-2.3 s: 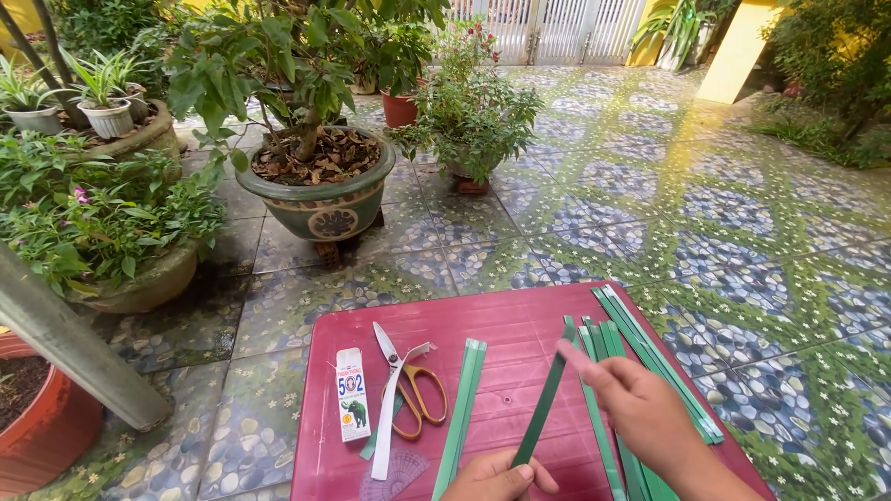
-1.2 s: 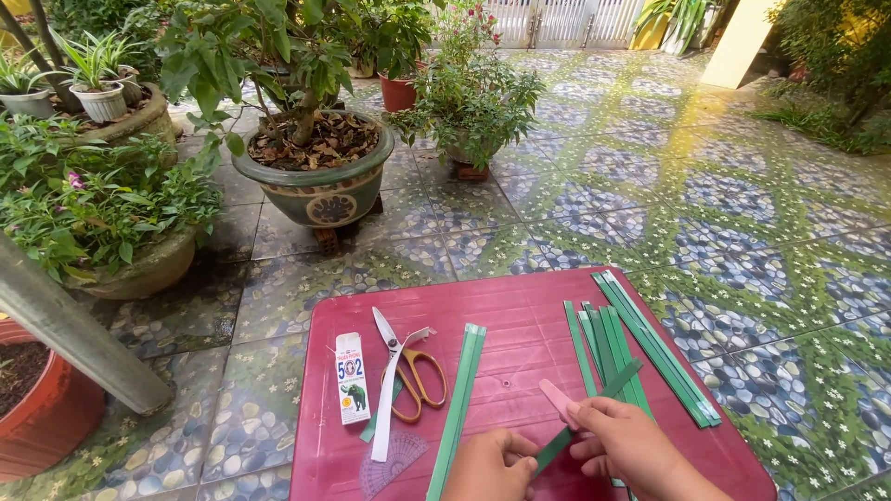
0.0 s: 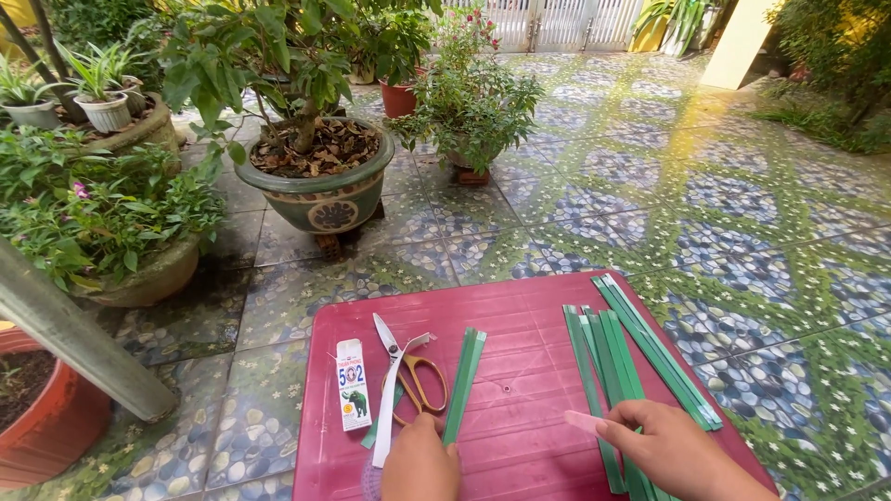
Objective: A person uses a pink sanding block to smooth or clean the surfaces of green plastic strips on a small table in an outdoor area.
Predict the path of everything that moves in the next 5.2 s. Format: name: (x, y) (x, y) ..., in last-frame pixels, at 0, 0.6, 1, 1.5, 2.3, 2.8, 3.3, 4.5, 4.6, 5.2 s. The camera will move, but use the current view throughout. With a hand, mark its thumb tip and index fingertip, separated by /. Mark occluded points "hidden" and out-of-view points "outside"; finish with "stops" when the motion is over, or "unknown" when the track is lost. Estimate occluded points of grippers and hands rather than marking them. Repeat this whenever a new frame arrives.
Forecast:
pink sanding block: (586, 423) (546, 399) (557, 393) (548, 401) (575, 371) (596, 346) (571, 375) (572, 377) (546, 421) (642, 333)
green plastic strip: (455, 415) (523, 365) (568, 378) (560, 384) (556, 387) (549, 398) (555, 394) (558, 392) (560, 395) (568, 394)
left hand: (450, 447)/(440, 435) (499, 417)/(497, 412) (529, 431)/(537, 434) (522, 435)/(533, 437) (521, 435)/(534, 440) (509, 428)/(528, 447) (521, 437)/(522, 434) (520, 437)/(521, 439) (521, 438)/(521, 442) (523, 424)/(522, 427)
right hand: (596, 416)/(617, 447) (557, 406)/(558, 417) (555, 392)/(578, 416) (555, 397)/(555, 417) (580, 383)/(586, 406) (606, 357)/(606, 384) (571, 375)/(570, 399) (579, 388)/(584, 410) (556, 410)/(570, 428) (653, 346)/(643, 370)

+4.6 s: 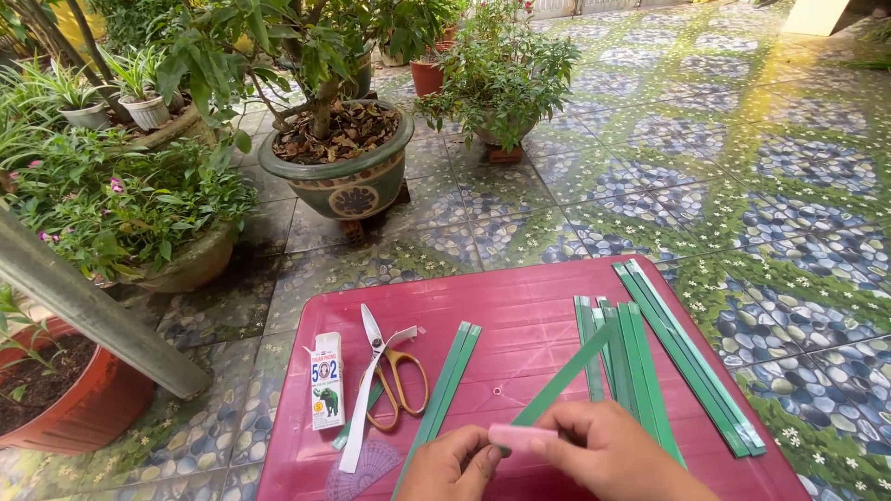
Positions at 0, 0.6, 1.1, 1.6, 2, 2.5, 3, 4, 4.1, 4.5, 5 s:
pink sanding block: (522, 437) (642, 338) (545, 443) (531, 414) (549, 399) (551, 397) (535, 416) (553, 385) (526, 416) (591, 347) (603, 345)
green plastic strip: (537, 408) (536, 411) (519, 446) (546, 400) (543, 401) (552, 408) (545, 402) (523, 386) (534, 392) (543, 407) (543, 410)
left hand: (496, 452)/(497, 456) (490, 440)/(492, 442) (512, 450)/(518, 412) (527, 480)/(546, 443) (515, 459)/(532, 465) (517, 463)/(530, 472) (513, 462)/(525, 470) (483, 431)/(508, 443) (492, 438)/(504, 448) (507, 461)/(509, 468) (510, 461)/(512, 466)
right hand: (534, 425)/(552, 447) (656, 354)/(640, 384) (569, 456)/(540, 474) (541, 427)/(531, 440) (565, 401)/(562, 427) (565, 400)/(562, 425) (548, 417)/(554, 444) (570, 397)/(569, 424) (540, 422)/(546, 447) (599, 358)/(598, 398) (612, 357)/(601, 386)

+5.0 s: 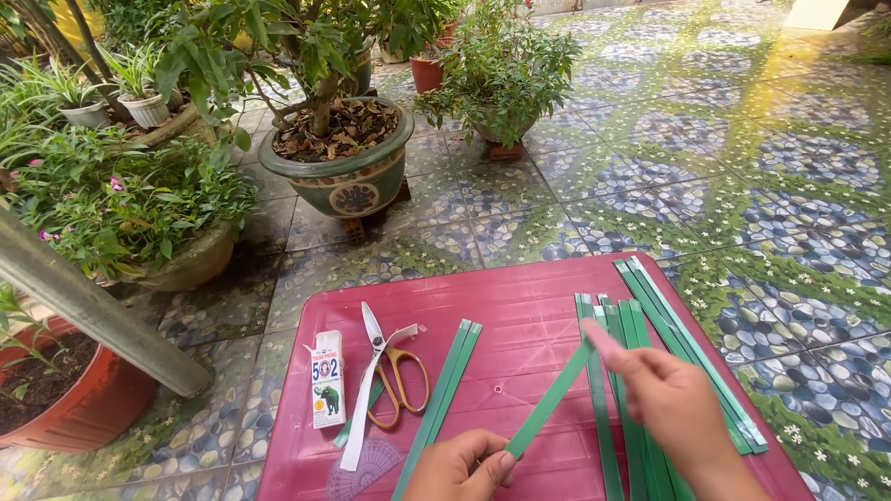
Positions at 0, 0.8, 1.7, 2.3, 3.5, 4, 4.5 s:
pink sanding block: (604, 344) (528, 416) (537, 408) (593, 382) (514, 428) (582, 359) (595, 349)
green plastic strip: (543, 409) (552, 397) (554, 417) (609, 373) stops
green plastic strip: (430, 408) (430, 408) (430, 408) (430, 416) (520, 405) (532, 412) (526, 414)
left hand: (510, 460)/(512, 465) (509, 455)/(513, 465) (519, 458)/(527, 447) (415, 450)/(408, 438) (489, 446)/(498, 442) (504, 455)/(526, 456) (501, 451)/(520, 463)
right hand: (613, 355)/(601, 385) (547, 418)/(550, 443) (554, 414)/(555, 437) (612, 381)/(622, 412) (529, 431)/(541, 456) (591, 373)/(583, 398) (604, 365)/(598, 394)

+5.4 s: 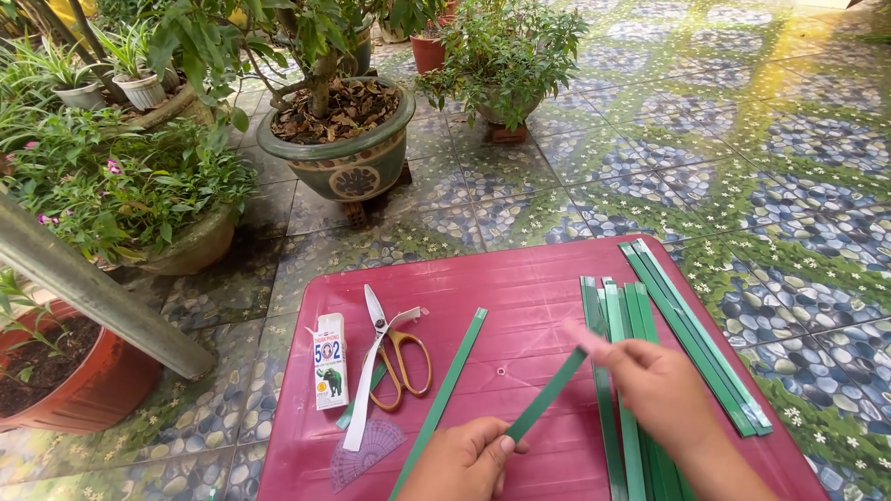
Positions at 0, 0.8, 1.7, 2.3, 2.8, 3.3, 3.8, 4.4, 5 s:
pink sanding block: (589, 341) (537, 404) (537, 396) (529, 412) (595, 360) (639, 426) (604, 403) (542, 425) (526, 404)
green plastic strip: (537, 406) (536, 390) (547, 389) (547, 393) (587, 422) (653, 470) (613, 457) (504, 455) (535, 402)
left hand: (507, 441)/(522, 451) (522, 449)/(538, 471) (525, 452)/(538, 479) (526, 451)/(539, 481) unknown
right hand: (597, 353)/(591, 377) (555, 398)/(553, 418) (562, 399)/(564, 419) (555, 403)/(562, 425) (611, 356)/(613, 390) (643, 409)/(633, 443) (616, 390)/(601, 414) (550, 409)/(523, 441) (549, 404)/(546, 430)

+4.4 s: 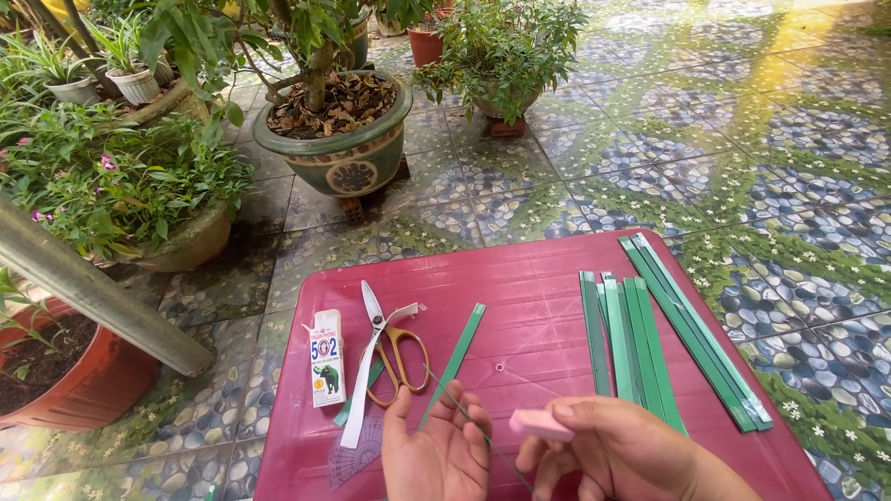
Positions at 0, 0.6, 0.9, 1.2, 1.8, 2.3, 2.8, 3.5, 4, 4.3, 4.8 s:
pink sanding block: (540, 424) (525, 403) (540, 358) (539, 356) (527, 402) (536, 392) (555, 369) (576, 350) (607, 324) (539, 397) (542, 401)
green plastic strip: (501, 455) (532, 402) (549, 384) (549, 386) (538, 386) (550, 384) (549, 386) (549, 393) (520, 382) (548, 389) (549, 387)
left hand: (411, 386)/(460, 388) (445, 381)/(498, 378) (554, 451)/(535, 398) (564, 453)/(548, 412) (513, 429)/(532, 412) (512, 433)/(530, 426) (508, 433)/(526, 437) (512, 437)/(528, 439) (503, 435)/(508, 434) (527, 447)/(541, 467) (526, 447)/(538, 468)
right hand: (548, 409)/(521, 441) (548, 403)/(544, 429) (558, 365)/(524, 358) (556, 365)/(524, 359) (548, 396)/(552, 422) (564, 385)/(568, 417) (579, 373)/(578, 382) (593, 353)/(599, 389) (628, 334)/(617, 358) (567, 387)/(573, 412) (571, 384)/(578, 414)

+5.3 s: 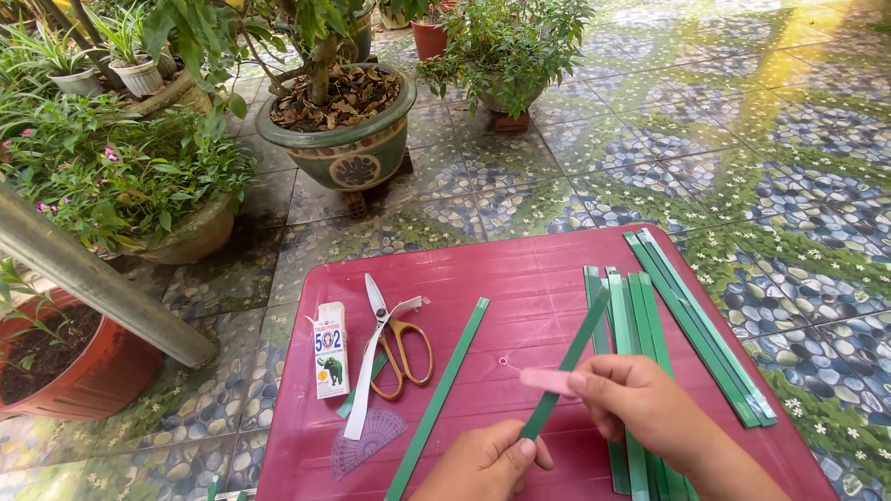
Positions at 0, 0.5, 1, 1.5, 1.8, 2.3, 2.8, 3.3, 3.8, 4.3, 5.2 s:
pink sanding block: (551, 381) (555, 374) (546, 378) (557, 373) (579, 364) (568, 360) (533, 384) (598, 320) (584, 332) (568, 345) (620, 307)
green plastic strip: (558, 380) (561, 381) (550, 397) (593, 403) (600, 388) stops
green plastic strip: (437, 397) (437, 397) (437, 397) (437, 397) (441, 399) (443, 401) (478, 393) (528, 413) (529, 408) (526, 407) (522, 394)
left hand: (531, 444)/(542, 464) (536, 441)/(545, 465) (540, 450)/(555, 450) (496, 422)/(480, 410) (433, 432)/(415, 421) (425, 433)/(421, 415) (459, 410)/(457, 413) (507, 433)/(522, 435) stops
right hand: (578, 372)/(569, 395) (583, 363)/(606, 401) (570, 374)/(562, 398) (577, 370)/(598, 401) (594, 362)/(599, 382) (583, 360)/(585, 379) (549, 386)/(564, 414) (611, 332)/(613, 364) (596, 337)/(595, 374) (579, 347)/(585, 384) (637, 321)/(622, 339)

